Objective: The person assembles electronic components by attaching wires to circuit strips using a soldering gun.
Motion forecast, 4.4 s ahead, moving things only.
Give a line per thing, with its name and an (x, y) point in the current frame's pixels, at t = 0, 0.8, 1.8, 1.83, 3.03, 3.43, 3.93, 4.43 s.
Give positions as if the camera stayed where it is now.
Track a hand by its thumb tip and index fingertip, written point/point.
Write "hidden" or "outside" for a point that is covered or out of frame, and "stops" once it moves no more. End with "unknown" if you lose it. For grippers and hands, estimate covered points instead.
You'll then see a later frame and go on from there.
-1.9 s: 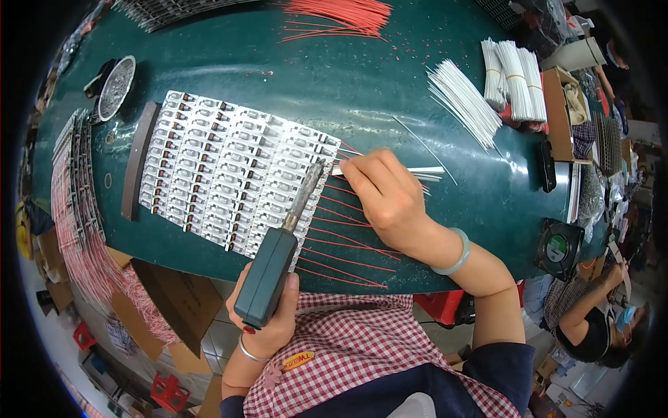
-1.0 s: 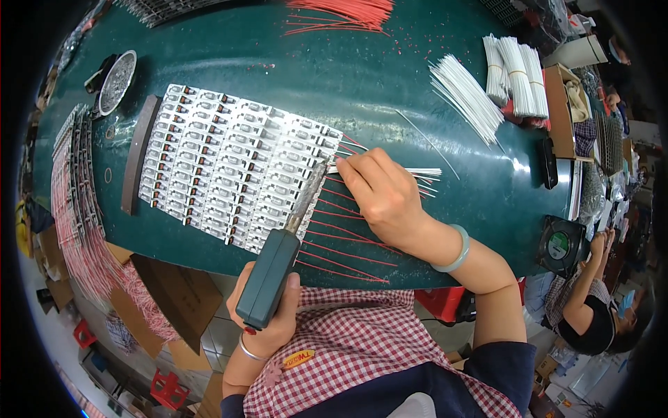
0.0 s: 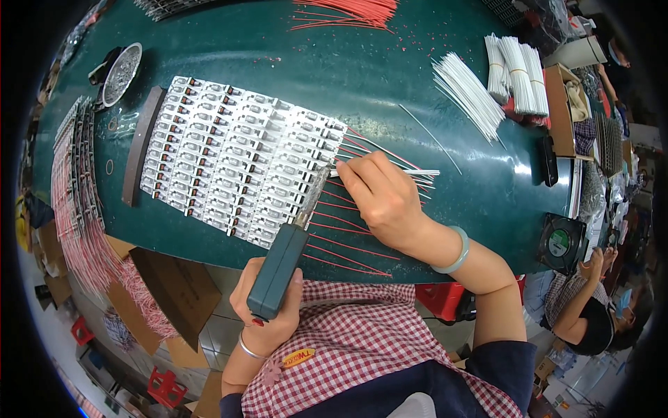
dark green soldering gun: (281, 262) (272, 272) (268, 281) stops
small bunch of white wires: (419, 173) (416, 182) (412, 194) (413, 193) (411, 201) (416, 199) stops
left hand: (295, 274)/(286, 268) (288, 285)/(279, 273) (284, 292)/(275, 279) (285, 292)/(276, 279) (283, 296)/(272, 283) (284, 294)/(273, 281) stops
right hand: (354, 186)/(344, 164) (350, 196)/(342, 173) (349, 206)/(338, 183) (348, 206)/(338, 183) (347, 211)/(335, 189) (346, 203)/(338, 181) (351, 199)/(340, 181) (348, 197)/(339, 178)

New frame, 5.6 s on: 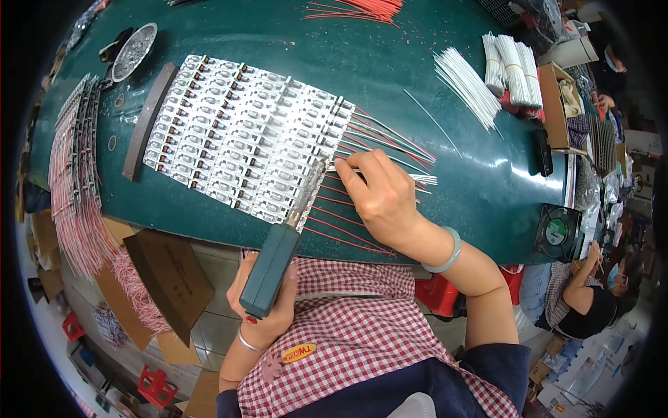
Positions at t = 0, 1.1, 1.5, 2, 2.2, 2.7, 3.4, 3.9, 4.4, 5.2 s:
dark green soldering gun: (274, 260) (272, 263) (277, 263) (263, 271) (263, 275) (273, 269) (263, 281) (271, 277) (265, 278) (248, 284)
small bunch of white wires: (422, 180) (417, 194) (417, 196) (416, 195) (414, 200) (412, 201) (409, 204) (409, 209) stops
left hand: (286, 272)/(280, 262) (285, 276)/(276, 260) (288, 276)/(279, 266) (281, 281)/(270, 266) (281, 285)/(268, 270) (285, 283)/(276, 271) (278, 290)/(268, 276) (283, 287)/(274, 277) (279, 289)/(270, 277) (272, 296)/(252, 272)
right hand: (351, 181)/(342, 160) (351, 191)/(338, 169) (350, 192)/(337, 171) (351, 191)/(337, 170) (349, 199)/(336, 179) (345, 203)/(337, 179) (344, 207)/(331, 188) stops

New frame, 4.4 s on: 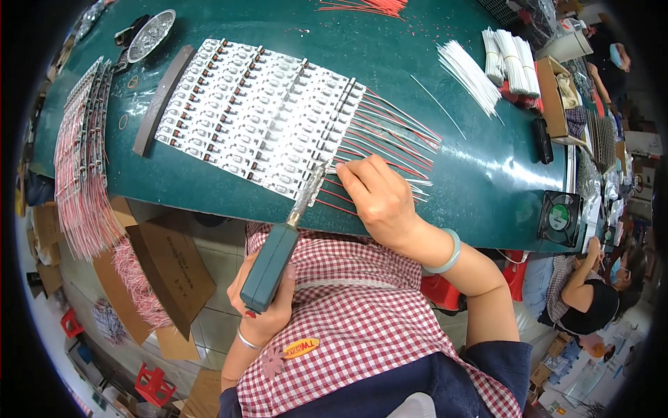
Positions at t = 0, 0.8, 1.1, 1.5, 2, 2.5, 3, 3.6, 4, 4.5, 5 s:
dark green soldering gun: (273, 258) (256, 264) (267, 266) (278, 263) (267, 267) (269, 273) (267, 274) (264, 280) (270, 278) (259, 283) (270, 275)
small bunch of white wires: (419, 186) (419, 190) (415, 194) (416, 196) (415, 198) (411, 206) (409, 207) (407, 211) stops
left hand: (287, 270)/(279, 256) (279, 277)/(260, 251) (283, 278)/(273, 264) (289, 274)/(280, 265) (283, 281)/(273, 267) (282, 284)/(272, 270) (281, 284)/(272, 275) (278, 290)/(269, 278) (282, 287)/(273, 279) (275, 292)/(266, 282) (282, 286)/(272, 278)
right hand: (352, 186)/(342, 166) (352, 188)/(345, 166) (351, 194)/(339, 174) (348, 196)/(339, 174) (348, 196)/(339, 173) (345, 201)/(334, 184) (343, 202)/(332, 183) (339, 205)/(329, 192) stops

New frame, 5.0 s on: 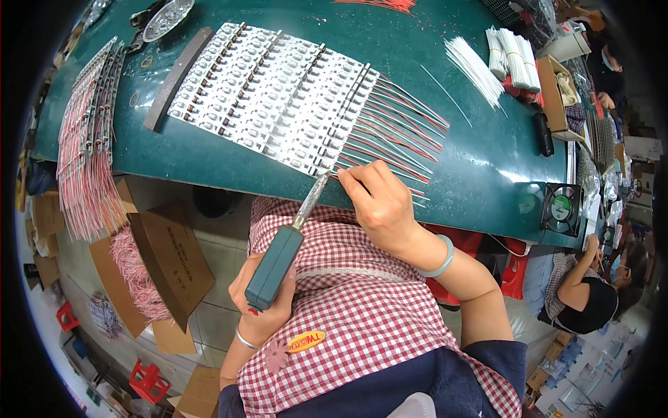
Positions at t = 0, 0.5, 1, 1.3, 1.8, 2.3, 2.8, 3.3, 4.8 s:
dark green soldering gun: (279, 258) (264, 266) (269, 267) (272, 266) (265, 269) (276, 259) (252, 269) (156, 191) (117, 158)
small bunch of white wires: (419, 199) (419, 200) (415, 207) (415, 209) (415, 212) (414, 211) (413, 209) hidden hidden
left hand: (290, 270)/(281, 261) (283, 277)/(273, 264) (284, 279)/(275, 266) (286, 278)/(277, 267) (281, 280)/(272, 268) (288, 272)/(280, 261) (271, 275)/(258, 263) (187, 197)/(172, 182) (144, 164)/(137, 151)
right hand: (352, 189)/(345, 171) (352, 189)/(347, 171) (351, 193)/(340, 178) (348, 198)/(343, 179) (349, 194)/(341, 180) (349, 192)/(342, 172) (350, 186)/(340, 171) (418, 133)/(412, 124) (478, 62)/(469, 53)

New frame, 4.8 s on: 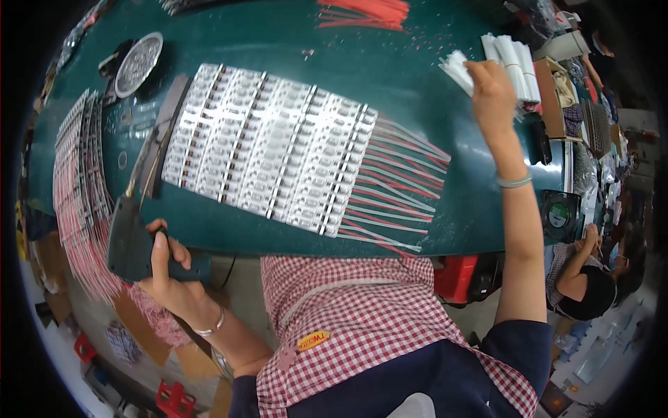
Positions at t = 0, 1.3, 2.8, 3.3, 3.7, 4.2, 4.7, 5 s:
dark green soldering gun: (129, 235) (257, 294) (296, 301) (260, 303) (216, 288) (249, 302) (271, 296) (275, 296)
small bunch of white wires: (464, 73) (415, 213) hidden (405, 215) (405, 214) (375, 208) stops
left hand: (158, 236)/(145, 221) (285, 307)/(266, 284) (301, 306)/(293, 300) (289, 310)/(270, 293) (239, 319)/(240, 285) (276, 312)/(256, 296) (288, 305)/(279, 298) (289, 304)/(282, 299)
right hand: (475, 73)/(465, 64) (369, 219)/(356, 210) unknown

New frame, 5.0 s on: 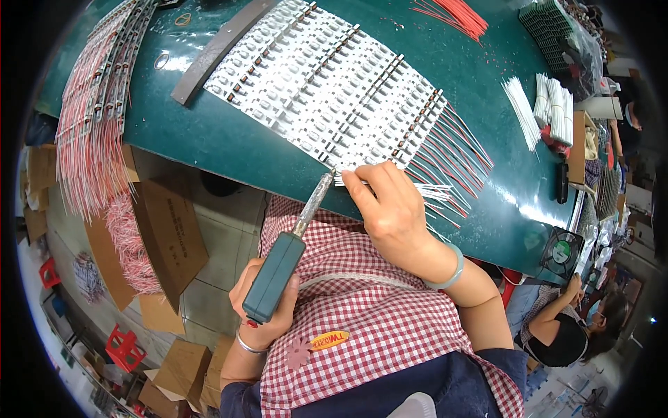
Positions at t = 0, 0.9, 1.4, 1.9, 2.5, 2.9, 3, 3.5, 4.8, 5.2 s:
dark green soldering gun: (278, 268) (279, 262) (266, 270) (278, 267) (262, 271) (269, 265) (275, 263) (284, 259) (287, 255) (284, 260)
small bunch of white wires: (426, 190) (429, 187) (429, 187) (431, 189) (430, 189) (438, 188) (436, 184) (435, 184) (441, 182) (441, 183)
left hand: (292, 281)/(285, 273) (296, 279)/(288, 266) (292, 278)/(283, 265) (295, 279)/(288, 267) (290, 282)/(278, 269) (291, 278)/(282, 264) (293, 278)/(284, 263) (296, 276)/(290, 263) stops

